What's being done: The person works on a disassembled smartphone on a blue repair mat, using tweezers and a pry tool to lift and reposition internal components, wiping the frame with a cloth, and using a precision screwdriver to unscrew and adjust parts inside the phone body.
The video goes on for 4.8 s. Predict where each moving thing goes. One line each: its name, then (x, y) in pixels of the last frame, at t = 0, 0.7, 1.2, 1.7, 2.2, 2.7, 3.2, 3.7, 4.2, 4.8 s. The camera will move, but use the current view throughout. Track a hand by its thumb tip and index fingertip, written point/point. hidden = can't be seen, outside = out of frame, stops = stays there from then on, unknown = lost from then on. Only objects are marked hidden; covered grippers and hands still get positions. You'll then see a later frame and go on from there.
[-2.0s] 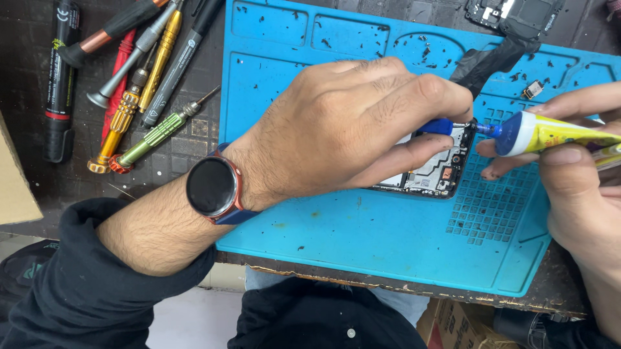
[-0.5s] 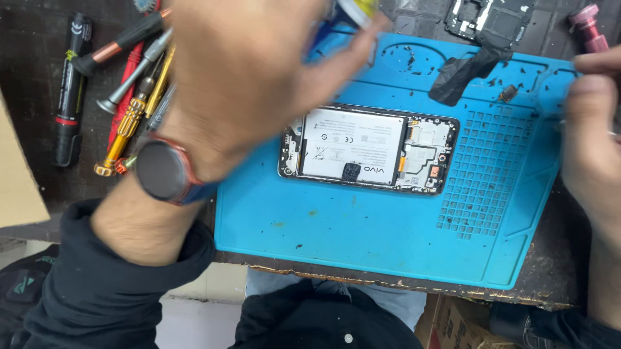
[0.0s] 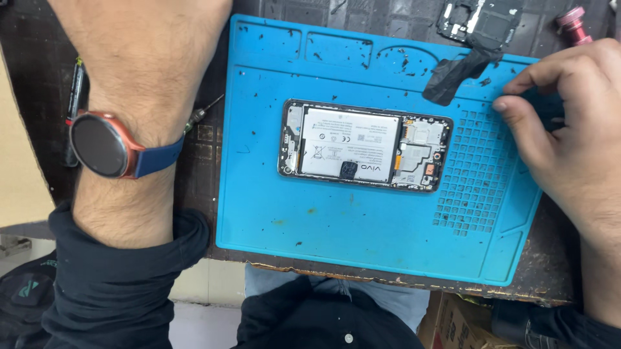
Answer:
blue glue cap: (247, 10) outside stops
opened smartphone: (366, 145) (366, 145) (366, 145) (366, 145) (366, 145) (366, 145) (366, 145) (402, 160) (395, 129) (374, 107)
small earpiece speaker module: hidden hidden hidden hidden hidden hidden hidden (422, 178) (424, 146) (430, 128)
silver tweezers: hidden (615, 55) (615, 55) (615, 55) (615, 55) (615, 55) (615, 55) (615, 55) (619, 24) (613, 8)
right hand: (504, 99)/(532, 100) (455, 166)/(448, 150) (445, 181)/(446, 164) (449, 170)/(452, 155) (449, 180)/(443, 165) (450, 189)/(442, 174) (439, 191)/(455, 183) (572, 96)/(582, 69) (606, 56)/(592, 57) (599, 54)/(596, 55)

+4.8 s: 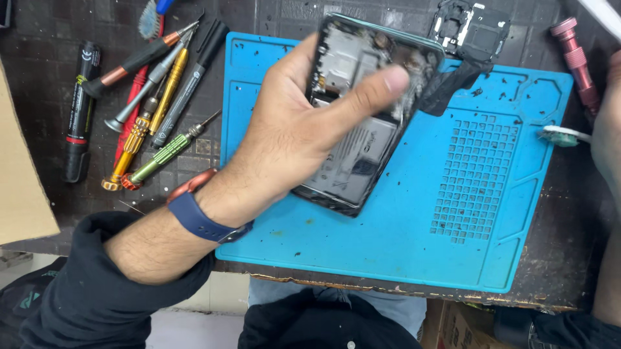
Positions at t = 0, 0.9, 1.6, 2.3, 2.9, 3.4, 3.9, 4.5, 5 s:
opened smartphone: (367, 121) (391, 170) (375, 179) stops
small earpiece speaker module: (426, 136) (432, 108) (411, 116) (413, 110) (410, 111) (413, 112) hidden hidden hidden
silver tweezers: (602, 15) (532, 145) (527, 99) (523, 100) (525, 104) (522, 105) (519, 108) (514, 119) (514, 119)
left hand: (401, 84)/(390, 69) (414, 112)/(416, 93) (402, 117)/(406, 114) (402, 113)/(404, 106) (398, 115)/(402, 103) (402, 114)/(405, 101) (400, 114)/(402, 101) stops
right hand: (591, 59)/(588, 59) (564, 151)/(560, 146) (509, 94)/(528, 90) (494, 95)/(520, 89) (495, 98)/(524, 93) (494, 98)/(527, 95) (491, 99)/(522, 100) (482, 111)/(528, 111) (490, 115)/(525, 110)

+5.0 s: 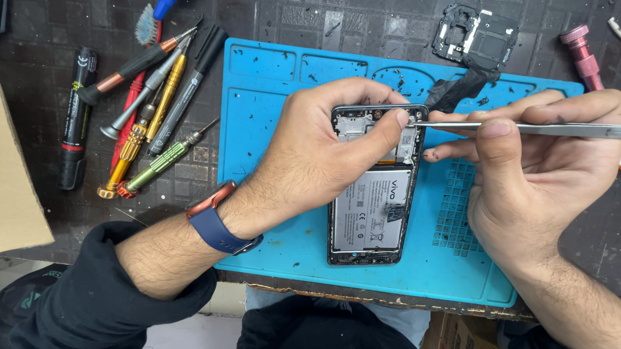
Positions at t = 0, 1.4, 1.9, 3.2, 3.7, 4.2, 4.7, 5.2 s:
opened smartphone: (375, 185) (363, 187) (362, 187) (368, 187) (369, 188) (371, 188) (391, 188) (378, 190)
small earpiece speaker module: hidden hidden hidden (401, 124) (402, 123) (406, 126) (430, 129) (415, 129)
silver tweezers: (519, 128) (522, 126) (527, 128) (517, 124) (505, 123) (535, 108) (601, 142) (611, 108)
left hand: (399, 119)/(402, 109) (393, 127)/(394, 115) (386, 125)/(394, 111) (389, 125)/(397, 114) (389, 125)/(397, 114) (392, 127)/(398, 115) (383, 134)/(415, 107) (396, 134)/(395, 112)
right hand: (494, 124)/(531, 119) (479, 122)/(519, 127) (480, 123)/(522, 120) (485, 126)/(506, 129) (483, 123)/(496, 128) (551, 121)/(533, 126) outside/(598, 138) outside/(580, 92)

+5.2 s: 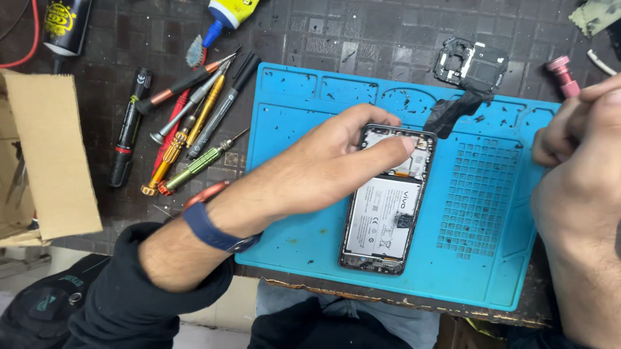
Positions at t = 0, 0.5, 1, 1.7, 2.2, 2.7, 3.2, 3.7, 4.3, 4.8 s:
opened smartphone: (386, 199) (390, 202) (399, 206) (396, 212) (395, 210) (392, 211) (393, 213) (395, 213) stops
small earpiece speaker module: (420, 143) (418, 146) (435, 156) (433, 159) (431, 158) hidden hidden hidden hidden hidden
silver tweezers: (588, 125) (590, 86) (614, 49) (585, 88) stops
black motherboard cover with film: (471, 66) (471, 66) (471, 66) (469, 66) (476, 61) (465, 150) (423, 182) (416, 168) stops
left hand: (403, 146)/(402, 129) (394, 147)/(391, 123) (398, 160)/(412, 132) (388, 170)/(407, 150) (395, 180)/(406, 146) (387, 176)/(405, 148) (386, 173)/(406, 149) (383, 156)/(403, 147) (389, 154)/(405, 148) (385, 180)/(407, 148)
right hand: (615, 102)/(572, 113) (545, 103)/(547, 109) (616, 97)/(612, 86) (506, 113)/(516, 76) (506, 96)/(522, 70) (497, 144)/(504, 119) (466, 192)/(461, 165) (451, 167)/(457, 143) (426, 197)/(430, 145) (423, 200)/(430, 143)

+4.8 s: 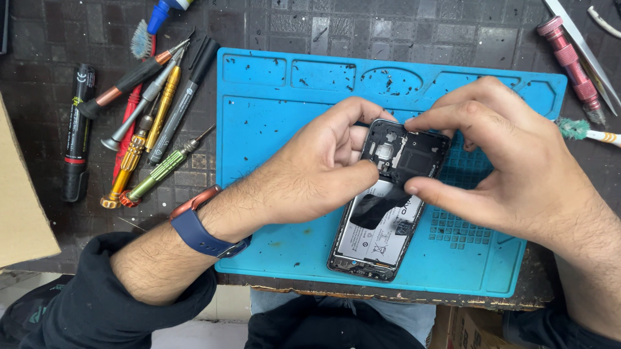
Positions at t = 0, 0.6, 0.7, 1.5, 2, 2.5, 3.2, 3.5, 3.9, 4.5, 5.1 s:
opened smartphone: (388, 201) (386, 200) (386, 200) (388, 202) (385, 206) (383, 204) (396, 187) (392, 182) (392, 175) (396, 162) (396, 157)
black motherboard cover with film: (406, 155) (403, 154) (403, 154) (407, 158) (403, 163) (399, 160) (418, 143) (416, 137) (411, 128) (408, 113) (409, 110)
left hand: (372, 168)/(393, 132) (373, 158)/(393, 132) (374, 157)/(395, 131) (377, 160)/(389, 137) (398, 154)/(405, 141) (390, 148)/(390, 140) (392, 142)/(396, 155) (387, 139)/(394, 150) (381, 131)/(387, 137) (376, 124)/(373, 136) (378, 125)/(368, 139)
right hand: (413, 187)/(418, 125) (423, 174)/(405, 129) (424, 172)/(400, 133) (440, 153)/(429, 138) (434, 156)/(422, 141) (425, 189)/(409, 163) (432, 164)/(433, 153) (432, 162)/(431, 148) (441, 186)/(411, 132) (434, 177)/(407, 127) (428, 155)/(408, 129)

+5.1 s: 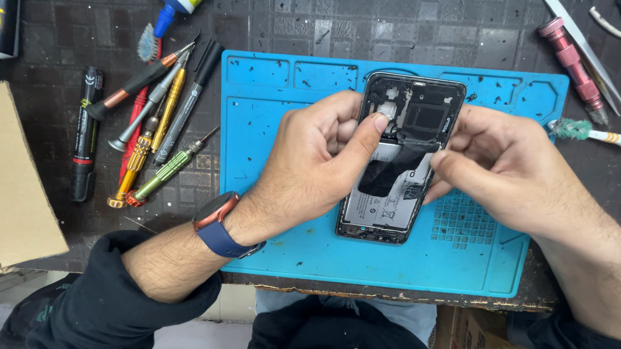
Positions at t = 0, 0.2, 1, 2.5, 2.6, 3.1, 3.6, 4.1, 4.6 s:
opened smartphone: (400, 158) (403, 160) (407, 176) (399, 195) (398, 195) (384, 196) stops
black motherboard cover with film: (412, 111) (416, 112) (428, 131) (441, 192) stops
pink precision screwdriver: (572, 70) (572, 70) (572, 70) (561, 44) (559, 44) (576, 43) (570, 51) outside (477, 109)
left hand: (381, 125)/(371, 140) (382, 126)/(377, 136) (392, 139)/(378, 154) (385, 239)/(407, 150) (383, 236)/(405, 153) (394, 232)/(396, 139) (389, 165)/(374, 87) (378, 146)/(376, 76) (377, 143)/(371, 74)
right hand: (432, 156)/(411, 130) (445, 145)/(416, 135) (446, 136)/(446, 145) (562, 61)/(593, 47) (561, 66)/(594, 52) (577, 65)/(608, 52) (571, 57)/(599, 52) outside (485, 110)/(525, 94)

